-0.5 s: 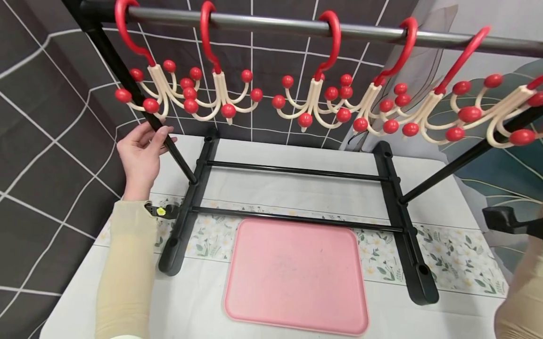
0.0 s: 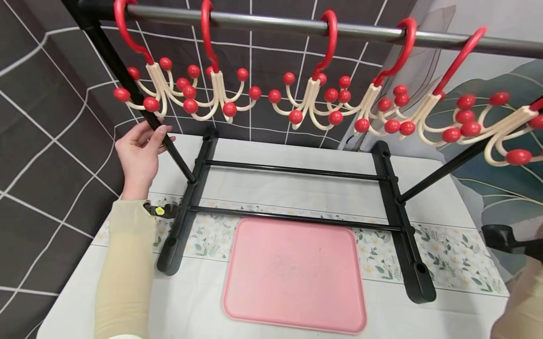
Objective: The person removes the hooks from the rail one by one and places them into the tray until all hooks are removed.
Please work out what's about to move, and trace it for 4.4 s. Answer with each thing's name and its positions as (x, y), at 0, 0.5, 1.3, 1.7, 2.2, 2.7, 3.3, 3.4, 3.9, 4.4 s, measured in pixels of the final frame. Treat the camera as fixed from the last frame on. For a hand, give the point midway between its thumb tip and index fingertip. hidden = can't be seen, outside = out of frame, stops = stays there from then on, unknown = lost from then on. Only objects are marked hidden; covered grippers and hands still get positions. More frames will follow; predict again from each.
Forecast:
red and cream multi-prong hook: hidden (473, 149) (350, 204) (304, 219) (264, 241) (255, 242) stops

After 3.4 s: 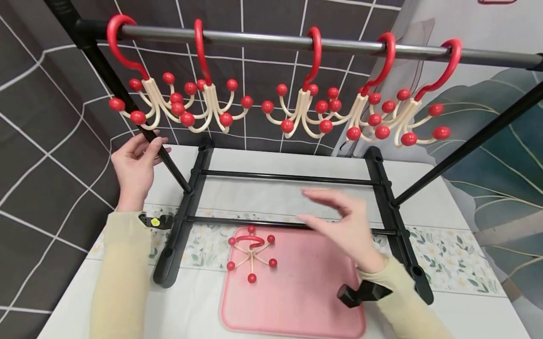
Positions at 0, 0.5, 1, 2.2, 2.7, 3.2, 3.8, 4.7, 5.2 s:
red and cream multi-prong hook: (411, 110) (411, 110) (410, 111) (448, 97) (456, 116) (414, 160) (354, 203) (296, 248) (283, 251)
right hand: (306, 208) (431, 127) (459, 71) (504, 58) (507, 84) (459, 137) (377, 191) (312, 242) (298, 246)

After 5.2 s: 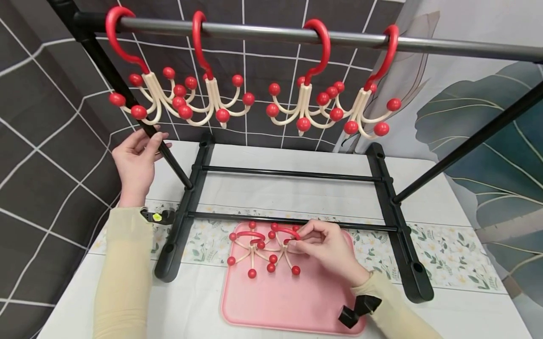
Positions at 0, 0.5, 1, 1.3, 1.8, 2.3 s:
red and cream multi-prong hook: (361, 100) (361, 100) (361, 100) (361, 100) (363, 99) (373, 93)
right hand: (299, 243) (326, 212) (433, 97) (404, 66) (394, 60) (418, 50)

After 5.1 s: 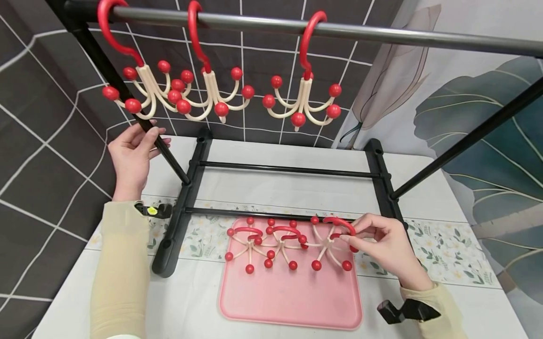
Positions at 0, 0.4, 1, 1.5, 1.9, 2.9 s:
right hand: (352, 239) (344, 242) (341, 240) (372, 186) (382, 108) (313, 46)

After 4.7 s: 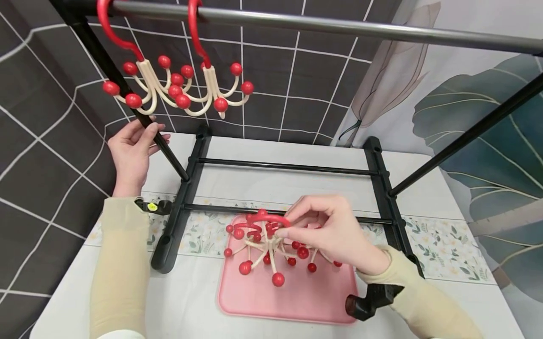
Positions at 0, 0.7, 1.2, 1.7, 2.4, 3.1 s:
red and cream multi-prong hook: (271, 242) (248, 283) (248, 287) stops
right hand: (286, 231) (259, 279) (257, 284) (256, 281) (307, 144) (221, 41)

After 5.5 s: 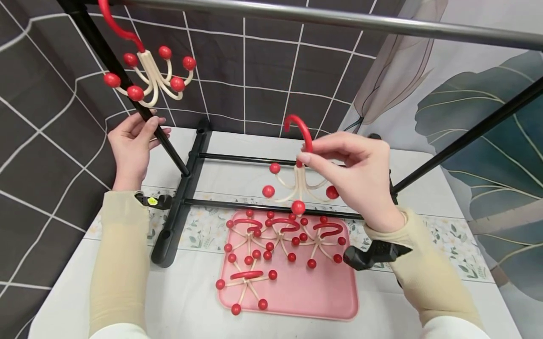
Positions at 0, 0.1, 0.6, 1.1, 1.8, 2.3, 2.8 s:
red and cream multi-prong hook: (300, 177) (303, 182) (302, 223) (305, 264) (298, 274) (292, 276) (295, 278)
right hand: (309, 153) (313, 161) (321, 211) (322, 260) (309, 272) (303, 274) (310, 265)

